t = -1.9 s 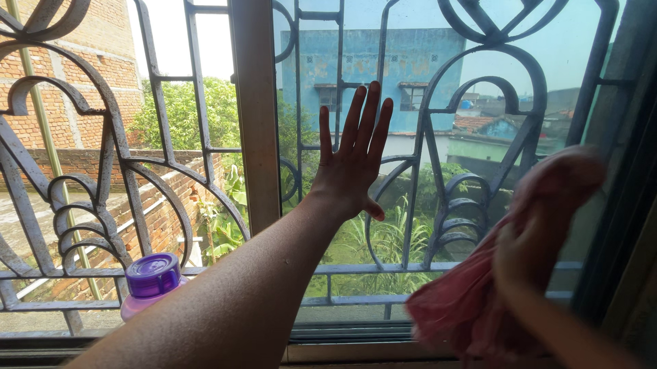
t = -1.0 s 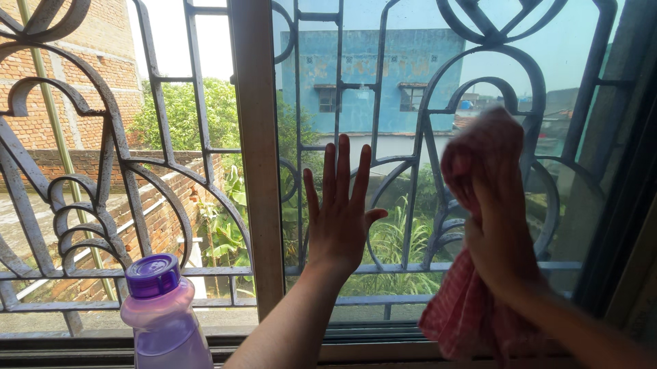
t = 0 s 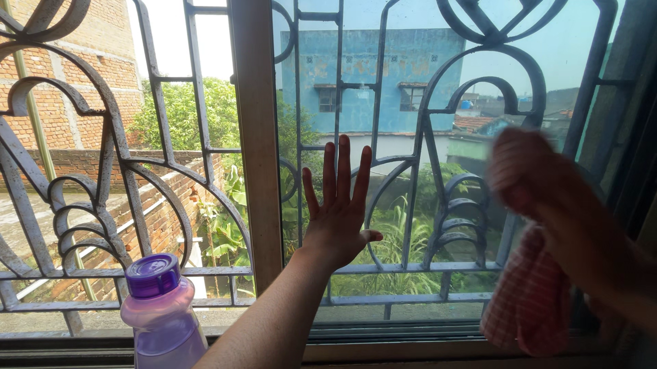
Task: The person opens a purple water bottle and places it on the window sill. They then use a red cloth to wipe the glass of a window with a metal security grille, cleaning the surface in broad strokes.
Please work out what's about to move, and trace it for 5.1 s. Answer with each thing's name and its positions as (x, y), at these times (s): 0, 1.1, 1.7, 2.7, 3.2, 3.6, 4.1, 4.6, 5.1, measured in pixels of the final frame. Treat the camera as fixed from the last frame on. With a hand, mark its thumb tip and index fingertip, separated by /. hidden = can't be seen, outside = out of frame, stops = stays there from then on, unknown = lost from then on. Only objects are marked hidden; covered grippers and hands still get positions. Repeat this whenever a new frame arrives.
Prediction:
red checked cloth: (532, 241) (529, 252) (486, 213) (555, 213) (494, 198) (511, 240) (532, 188) (572, 219) (563, 245)
left hand: (382, 238)/(366, 151) (386, 237)/(369, 152) (342, 175)/(340, 131) (345, 225)/(312, 110) (334, 223)/(314, 110) (328, 218)/(314, 111) (327, 216)/(314, 111) (329, 215)/(314, 110) (313, 207)/(315, 108)
right hand: (537, 223)/(528, 185) (538, 214)/(550, 172) (456, 187)/(425, 164) (556, 184)/(571, 151) (477, 186)/(441, 151) (472, 241)/(450, 225) (517, 166)/(496, 136) (545, 202)/(523, 160) (546, 240)/(518, 199)

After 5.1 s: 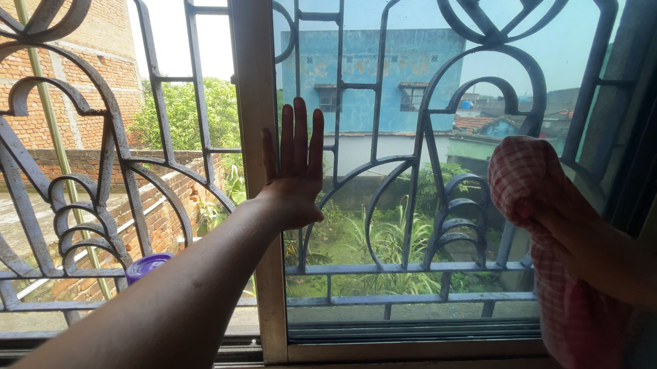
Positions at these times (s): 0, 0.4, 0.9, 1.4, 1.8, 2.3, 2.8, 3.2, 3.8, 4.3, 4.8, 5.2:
red checked cloth: (560, 246) (537, 241) (533, 236) (496, 185) (490, 221) (414, 154) (425, 235) (435, 164) (389, 211) (334, 200) (349, 206) (338, 165)
left hand: (313, 208)/(316, 110) (274, 198)/(317, 112) (279, 198)/(319, 112) (296, 220)/(314, 136) (294, 261)/(296, 184) (296, 263)/(272, 182) (269, 272)/(279, 218) (274, 275)/(283, 222) (234, 270)/(250, 250) (224, 284)/(241, 263) (226, 297)/(248, 275) (241, 301)/(261, 280)
right hand: (542, 241)/(515, 200) (517, 235)/(503, 196) (518, 223)/(508, 177) (453, 172)/(440, 137) (431, 246)/(393, 232) (374, 134)/(339, 115) (375, 249)/(352, 235) (416, 140)/(381, 125) (338, 194)/(304, 194) (275, 201)/(259, 185) (325, 190)/(303, 181) (299, 153)/(284, 148)

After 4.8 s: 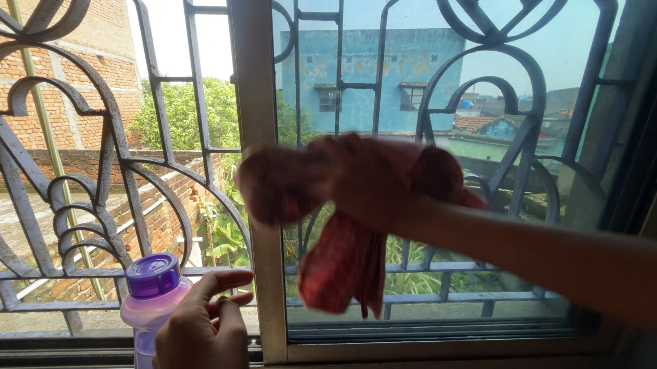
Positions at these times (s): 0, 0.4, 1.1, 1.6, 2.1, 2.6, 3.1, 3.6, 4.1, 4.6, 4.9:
red checked cloth: (349, 205) (337, 163) (344, 195) (376, 227) (529, 253) (420, 248) (566, 210) (498, 211) (445, 197) (547, 289) (508, 248)
left hand: (225, 298)/(247, 275) (239, 302)/(260, 280) (241, 282)/(251, 256) (265, 203)/(250, 188) (357, 256)/(312, 158) (344, 269)/(315, 159) (343, 273)/(315, 158) (342, 276)/(315, 157) (335, 280)/(313, 158) stops
right hand: (325, 189)/(302, 180) (298, 151)/(283, 146) (314, 171)/(287, 160) (319, 227)/(297, 213) (528, 241)/(528, 226) (426, 228)/(409, 203) (587, 180)/(598, 166) (421, 218)/(407, 182) (455, 169)/(424, 142) (557, 192)/(560, 172) (493, 209)/(497, 192)

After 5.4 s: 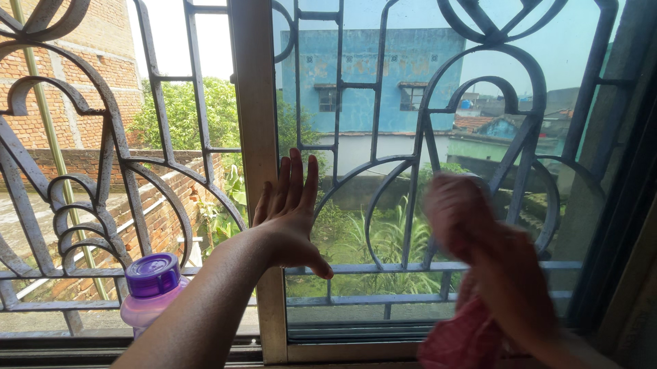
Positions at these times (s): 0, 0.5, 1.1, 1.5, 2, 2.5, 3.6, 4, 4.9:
red checked cloth: (472, 277) (541, 214) (438, 210) (549, 241) (493, 185) (399, 257) (264, 237) (306, 236) (316, 231)
left hand: (328, 278)/(310, 156) (329, 277)/(309, 155) (330, 275)/(311, 154) (331, 274)/(311, 153) (336, 265)/(309, 154) (332, 207)/(330, 207) (302, 236)/(223, 193) (326, 232)/(337, 171) (320, 223)/(346, 156)
right hand: (459, 235)/(445, 228) (525, 165)/(525, 140) (430, 171)/(416, 163) (562, 191)/(571, 174) (475, 153)/(483, 118) (421, 225)/(397, 206) (515, 74)/(532, 27) (517, 73)/(532, 28) (518, 75)/(531, 32)

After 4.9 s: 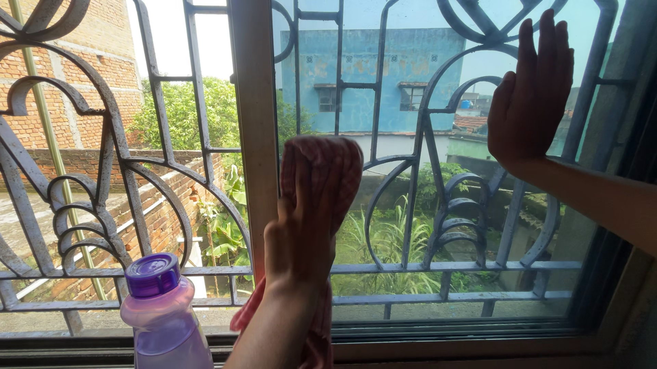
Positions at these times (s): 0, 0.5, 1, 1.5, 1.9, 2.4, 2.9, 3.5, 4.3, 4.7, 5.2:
red checked cloth: (313, 231) (365, 219) (308, 190) (288, 236) (267, 245) (297, 225) (284, 249) (323, 209) (268, 245) (261, 194) (256, 240)
left hand: (318, 222)/(342, 156) (377, 175)/(449, 135) (303, 165)/(330, 103) (285, 189)/(249, 139) (283, 223)/(228, 156) (301, 186)/(278, 128) (289, 244)/(279, 177) (332, 183)/(334, 108) (283, 214)/(260, 138) (273, 158)/(247, 75) (275, 207)/(255, 126)
right hand: (515, 73)/(528, 30) (515, 74)/(529, 27) (516, 75)/(528, 28) (517, 75)/(529, 31) (516, 74)/(529, 27) (516, 74)/(527, 29) (429, 133)/(436, 86) (391, 165)/(382, 122) stops

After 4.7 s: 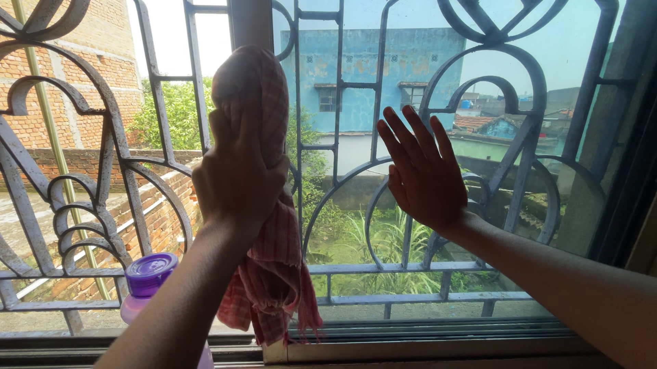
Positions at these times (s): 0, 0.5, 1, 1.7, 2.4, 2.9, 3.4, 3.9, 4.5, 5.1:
red checked cloth: (262, 195) (257, 241) (269, 256) (267, 256) (263, 241) (260, 190) (248, 185) (257, 210) (276, 251) (285, 246)
left hand: (274, 159)/(249, 77) (276, 208)/(257, 128) (285, 236)/(264, 162) (284, 240)/(259, 163) (283, 219)/(265, 134) (273, 154)/(241, 65) (266, 129)/(241, 54) (271, 168)/(246, 92) (285, 230)/(277, 164) (309, 220)/(263, 136)

